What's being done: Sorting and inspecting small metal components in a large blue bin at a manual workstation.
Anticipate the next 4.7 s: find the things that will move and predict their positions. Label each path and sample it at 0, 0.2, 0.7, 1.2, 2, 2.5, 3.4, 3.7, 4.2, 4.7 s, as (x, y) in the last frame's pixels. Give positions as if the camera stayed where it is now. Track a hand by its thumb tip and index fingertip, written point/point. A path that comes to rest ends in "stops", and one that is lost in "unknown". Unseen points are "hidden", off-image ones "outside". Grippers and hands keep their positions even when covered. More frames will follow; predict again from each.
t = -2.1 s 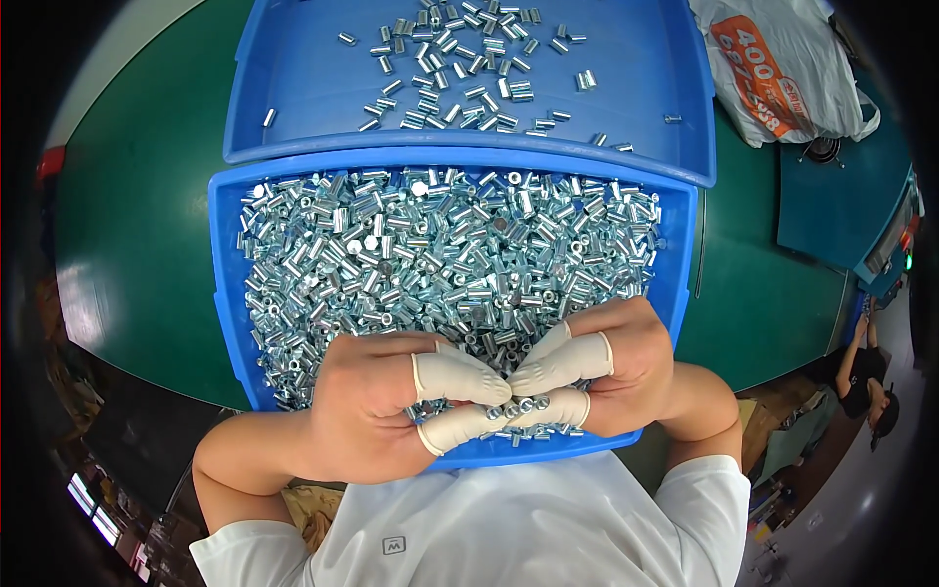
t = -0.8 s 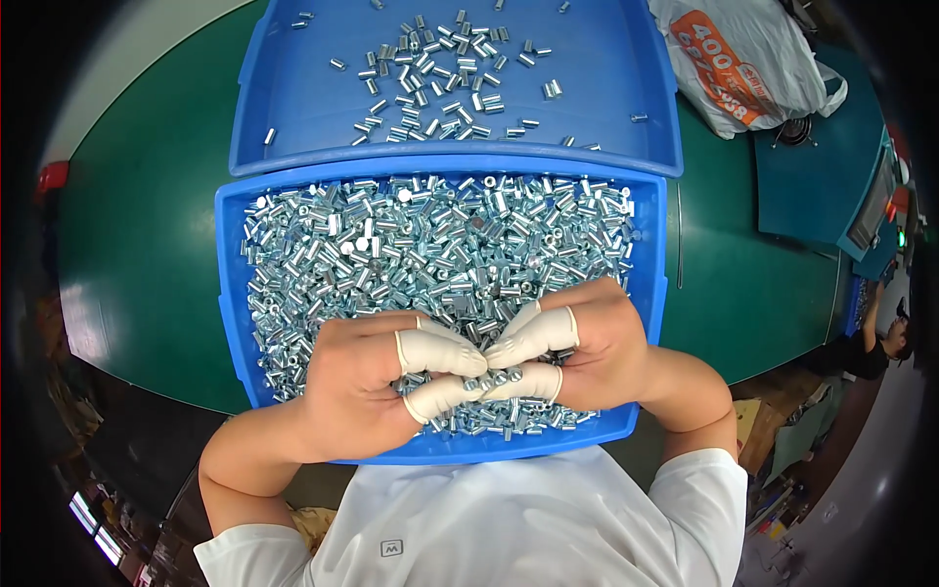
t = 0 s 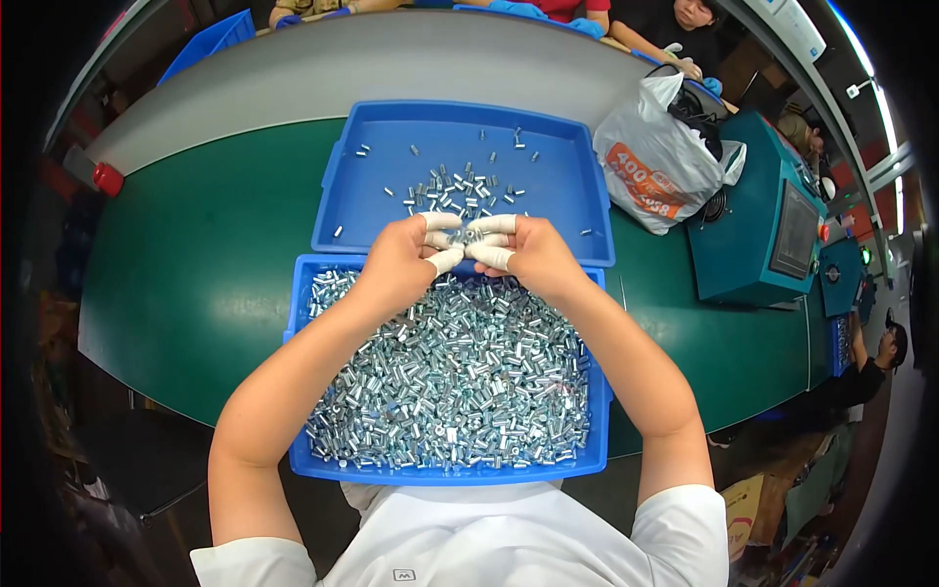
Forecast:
left hand: (457, 255)/(456, 223) (435, 241)/(428, 196) (415, 347)/(427, 309) (391, 344)/(411, 320) (374, 337)/(404, 324) (375, 328)/(397, 321) (397, 346)/(414, 335) (404, 338)/(414, 327) (468, 341)/(471, 321) (462, 351)/(477, 328)
right hand: (477, 250)/(471, 230) (493, 241)/(498, 203) (476, 356)/(468, 329) (472, 366)/(471, 346) (469, 353)/(463, 339) (473, 344)/(469, 332) (475, 351)/(472, 345) (480, 339)/(476, 331) (481, 339)/(478, 324) (476, 353)/(472, 314)

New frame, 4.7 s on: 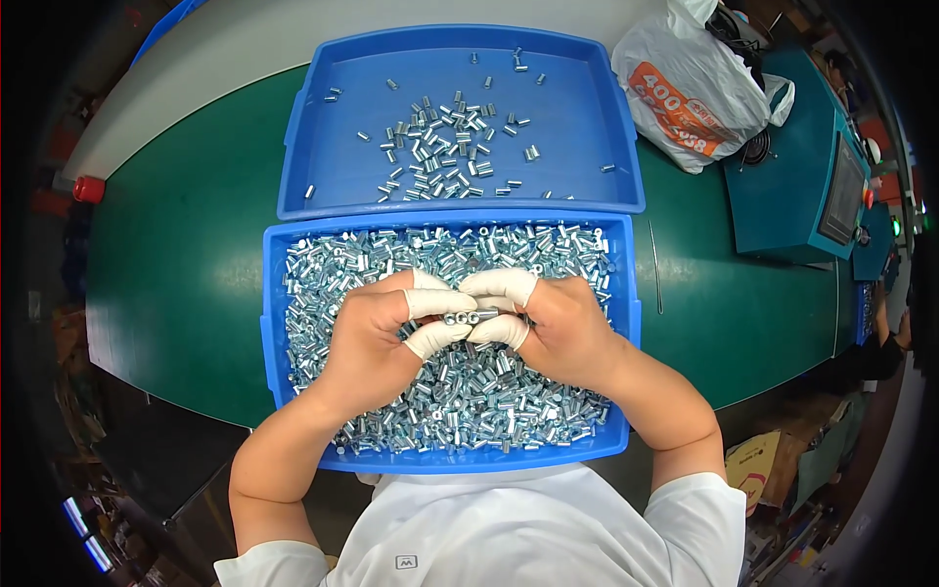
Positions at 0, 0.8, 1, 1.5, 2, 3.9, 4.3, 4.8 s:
bunch of silver threaded sleeves: (468, 317) (453, 313) (459, 320) (460, 325) (462, 337) (485, 377) (483, 382) (483, 385)
left hand: (458, 328)/(473, 302) (452, 329)/(461, 305) (456, 337)/(466, 312) (458, 341)/(465, 314) (457, 354)/(465, 325) (475, 386)/(479, 354) (474, 395)/(476, 358) (470, 392)/(475, 364)
right hand: (474, 330)/(466, 284) (478, 339)/(478, 312) (476, 337)/(481, 314) (478, 337)/(478, 316) (479, 350)/(477, 328) (493, 377)/(491, 356) stops

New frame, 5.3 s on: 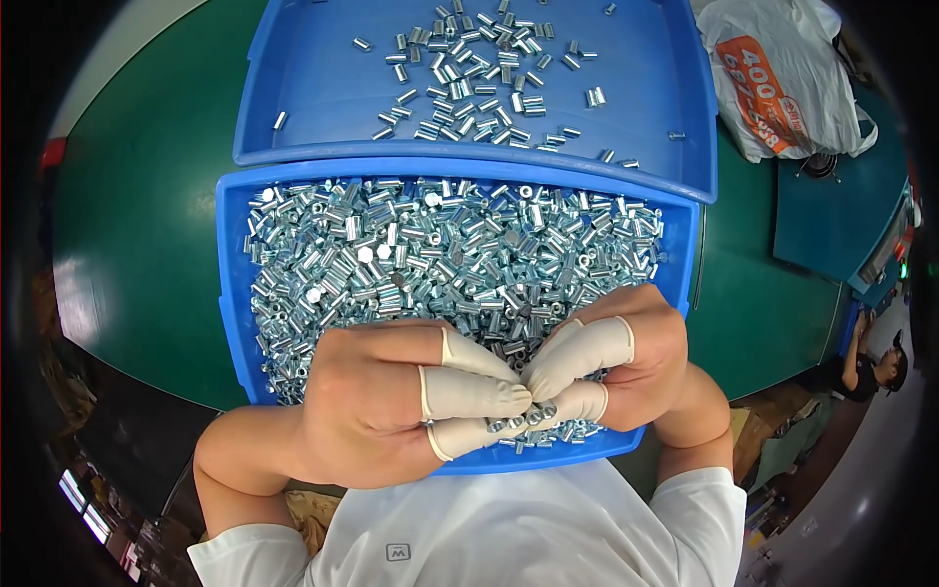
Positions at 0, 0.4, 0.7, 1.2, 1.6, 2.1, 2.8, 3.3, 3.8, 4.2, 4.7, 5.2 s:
bunch of silver threaded sleeves: (522, 418) (516, 415) (516, 410) (521, 213) hidden hidden hidden hidden hidden hidden hidden hidden
small loose pile of silver sleeves: (471, 78) (471, 78) (471, 78) (471, 78) (471, 78) (494, 70) (482, 66) stops
left hand: (499, 422)/(515, 399) (497, 425)/(511, 396) (497, 417)/(513, 386) (524, 229)/(528, 198) (489, 91)/(499, 47) (468, 93)/(493, 58) (448, 330)/(475, 292) (459, 309)/(475, 278) (449, 308)/(475, 294) (462, 290)/(474, 278) (440, 296)/(462, 277) (418, 292)/(443, 280)
right hand: (532, 408)/(536, 387) (531, 409)/(533, 387) (531, 415)/(535, 381) (541, 234)/(533, 206) (609, 131)/(613, 85) (571, 271)/(561, 238) (559, 323)/(551, 296) (534, 311)/(533, 298) (558, 307)/(567, 290) (537, 289)/(539, 262) (529, 289)/(527, 266) (560, 291)/(524, 269)

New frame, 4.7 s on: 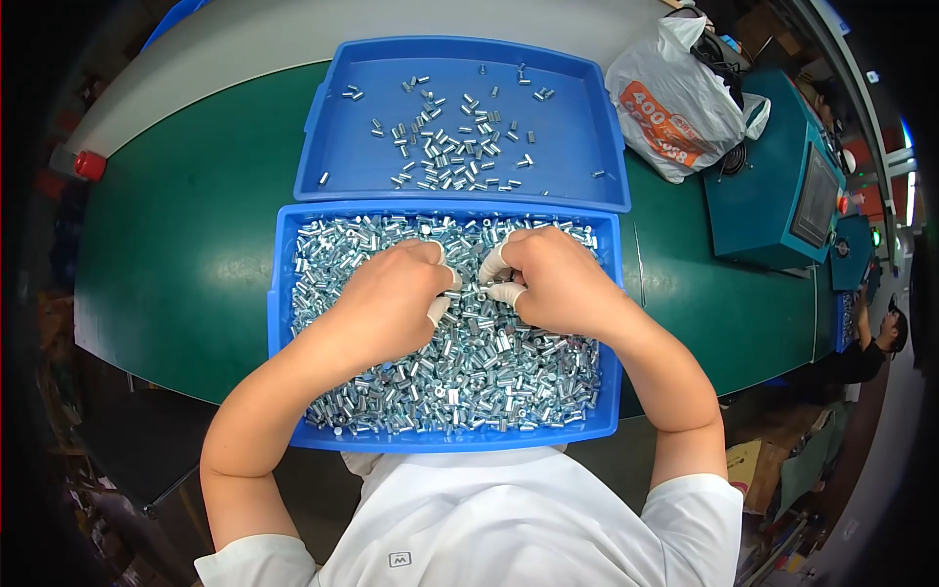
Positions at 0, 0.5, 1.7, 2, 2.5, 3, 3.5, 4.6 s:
bunch of silver threaded sleeves: hidden hidden (472, 297) (478, 295) (489, 283) (498, 276) (490, 284) (499, 340)
left hand: (433, 301)/(449, 287) (417, 297)/(435, 288) (451, 307)/(455, 296) (461, 307)/(466, 289) (468, 295)/(476, 278) (487, 292)/(490, 272) (479, 302)/(484, 275) (483, 352)/(490, 324)
right hand: (498, 294)/(494, 277) (523, 296)/(493, 280) (489, 299)/(481, 283) (489, 299)/(482, 282) (495, 291)/(488, 276) (503, 285)/(491, 267) (501, 291)/(490, 272) (504, 349)/(501, 327)

